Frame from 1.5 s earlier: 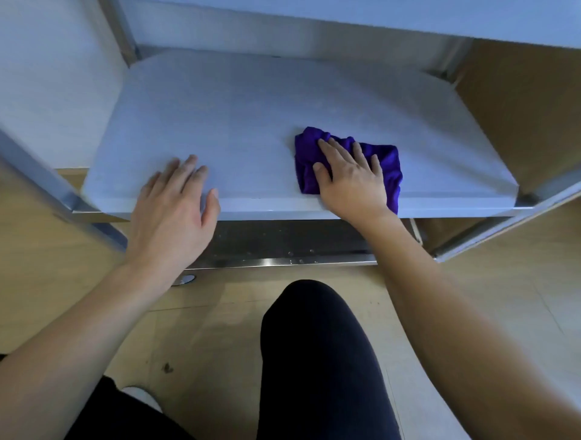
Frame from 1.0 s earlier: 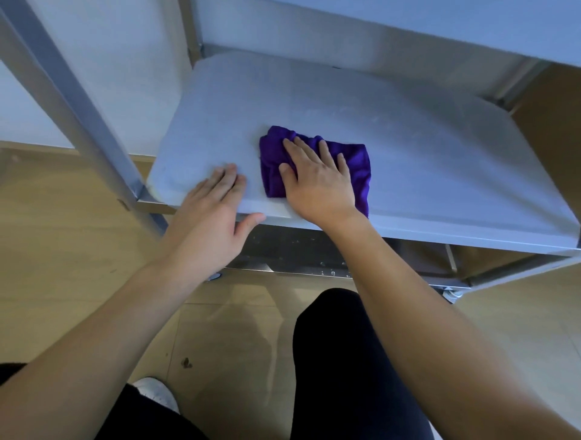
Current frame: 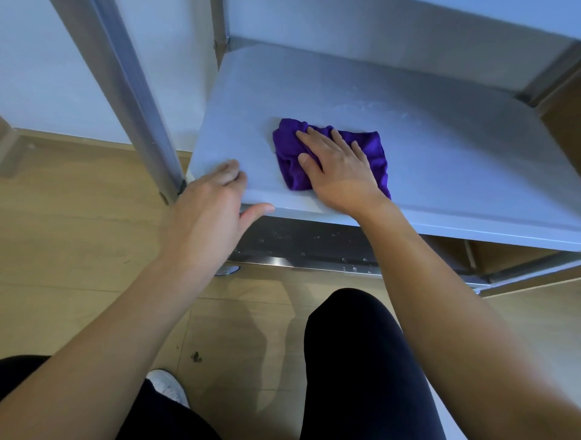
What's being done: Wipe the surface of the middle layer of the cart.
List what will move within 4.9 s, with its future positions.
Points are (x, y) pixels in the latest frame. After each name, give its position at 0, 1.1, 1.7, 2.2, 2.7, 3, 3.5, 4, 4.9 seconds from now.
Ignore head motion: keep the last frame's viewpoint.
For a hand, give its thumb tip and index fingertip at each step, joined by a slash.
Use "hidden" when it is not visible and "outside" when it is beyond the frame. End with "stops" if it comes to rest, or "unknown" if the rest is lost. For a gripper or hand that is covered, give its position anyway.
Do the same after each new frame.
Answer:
purple cloth: (330, 159) (317, 158) (443, 171) (563, 180) (479, 160) (563, 169) (468, 137) (526, 136) (489, 125)
left hand: (269, 205)/(236, 182) (279, 206)/(248, 185) (395, 201)/(369, 186) (460, 227)/(441, 180) (461, 224)/(438, 182) (442, 194)/(440, 179) (429, 188)/(433, 173) (428, 189)/(433, 176) (443, 197)/(438, 176)
right hand: (304, 153)/(301, 129) (294, 154)/(288, 132) (433, 168)/(429, 148) (557, 176)/(553, 163) (464, 155)/(457, 137) (551, 162)/(548, 150) (453, 131)/(448, 117) (507, 123)/(509, 113) (472, 117)/(469, 105)

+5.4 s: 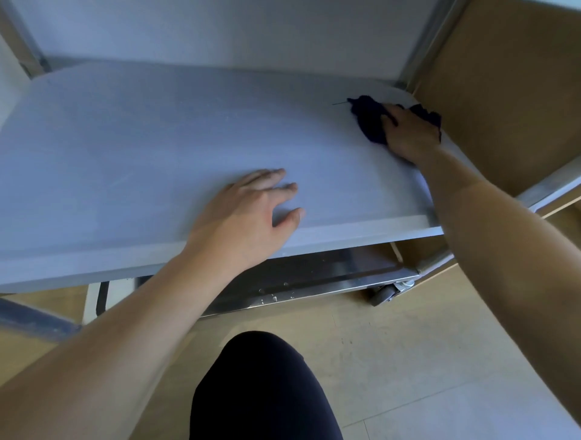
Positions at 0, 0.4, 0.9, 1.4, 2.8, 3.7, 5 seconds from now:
purple cloth: (395, 121) (281, 116) (375, 119) (326, 132) (317, 122) (304, 98) (320, 137)
right hand: (387, 112)/(382, 106) (267, 114)/(257, 102) (364, 112)/(357, 106) (324, 128)/(313, 116) (308, 123)/(297, 111) (291, 97)/(283, 85) (317, 137)/(308, 122)

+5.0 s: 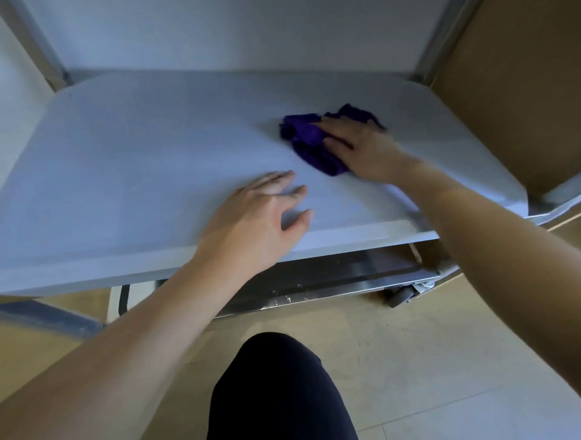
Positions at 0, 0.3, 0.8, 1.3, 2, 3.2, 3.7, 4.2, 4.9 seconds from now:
purple cloth: (330, 137) (383, 101) (312, 113) (301, 144) (271, 156) (168, 121) (265, 94) (112, 124) (145, 89)
left hand: (309, 209)/(305, 183) (308, 209)/(305, 184) (308, 208)/(303, 181) (294, 211)/(294, 193) (127, 231)/(134, 202) (124, 233)/(136, 197) stops
right hand: (327, 137)/(317, 122) (369, 95)/(365, 86) (295, 111)/(286, 101) (283, 146)/(271, 129) (250, 158)/(237, 136) (150, 119)/(144, 109) (240, 91)/(244, 80) (95, 128)/(88, 118) (117, 91)/(120, 78)

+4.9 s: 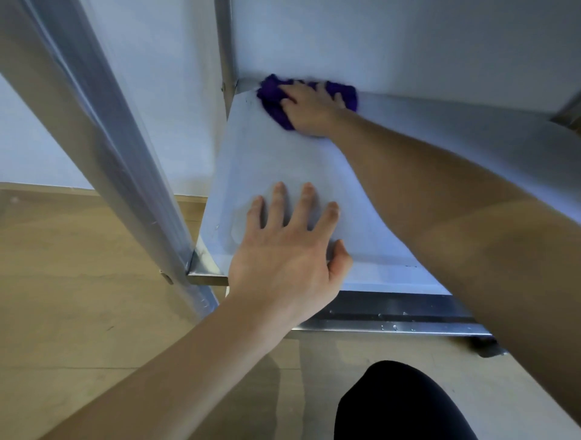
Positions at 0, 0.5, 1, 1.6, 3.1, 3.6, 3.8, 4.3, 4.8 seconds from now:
purple cloth: (306, 102) (289, 132) (275, 103) (324, 137) (523, 124) (368, 117) (400, 118) outside outside
left hand: (337, 241)/(328, 203) (339, 241)/(334, 200) (338, 240)/(329, 205) (344, 238)/(330, 209) (491, 238)/(469, 216) (492, 239)/(465, 214) (490, 239)/(465, 214) (493, 239)/(464, 216) (484, 237)/(463, 216)
right hand: (287, 101)/(284, 89) (285, 130)/(270, 120) (262, 102)/(249, 93) (317, 133)/(301, 125) (502, 115)/(501, 105) (364, 119)/(350, 105) (394, 117)/(382, 106) (571, 165)/(562, 151) outside

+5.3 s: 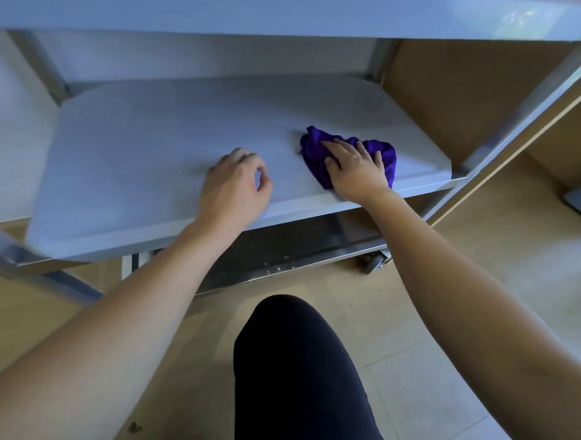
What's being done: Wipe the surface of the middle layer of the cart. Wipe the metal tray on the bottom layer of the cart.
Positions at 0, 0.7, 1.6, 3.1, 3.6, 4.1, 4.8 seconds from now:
purple cloth: (348, 160) (218, 148) (224, 182) (71, 200) (81, 282) (162, 282) (167, 262)
left hand: (259, 175)/(258, 176) (163, 200)/(160, 198) (137, 207)/(137, 204) (49, 270)/(62, 274) (78, 345)/(84, 342) (128, 336)/(122, 334) (127, 333)/(133, 315)
right hand: (329, 156)/(325, 139) (200, 151)/(193, 134) (201, 187)/(188, 168) (54, 201)/(53, 178) (77, 290)/(71, 263) (152, 283)/(152, 263) (160, 273)/(148, 260)

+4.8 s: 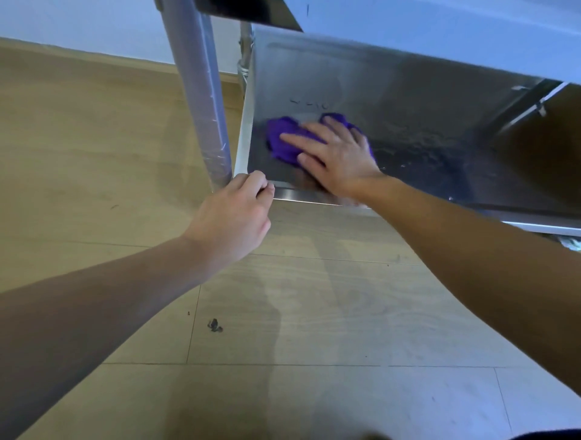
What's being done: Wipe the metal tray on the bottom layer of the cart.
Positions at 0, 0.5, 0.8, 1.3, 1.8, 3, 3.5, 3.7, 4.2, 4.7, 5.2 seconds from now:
purple cloth: (314, 142) (291, 158) (325, 150) (359, 148) (354, 145) (324, 116) (301, 122) (370, 120) (347, 133) (353, 153) (425, 163)
left hand: (258, 208)/(260, 192) (255, 214)/(261, 191) (251, 228)/(260, 196) (248, 227)/(260, 200) (252, 224)/(261, 202) (298, 191)/(291, 164) (300, 195)/(295, 166) (297, 199)/(295, 167) (287, 196)/(293, 168) (343, 213)/(340, 183) (341, 230)/(355, 193)
right hand: (302, 153)/(289, 132) (279, 166)/(262, 143) (302, 155)/(292, 131) (339, 144)/(335, 122) (338, 143)/(331, 122) (314, 117)/(304, 98) (293, 128)/(284, 106) (351, 120)/(352, 100) (333, 134)/(328, 113) (345, 162)/(333, 138) (406, 166)/(402, 141)

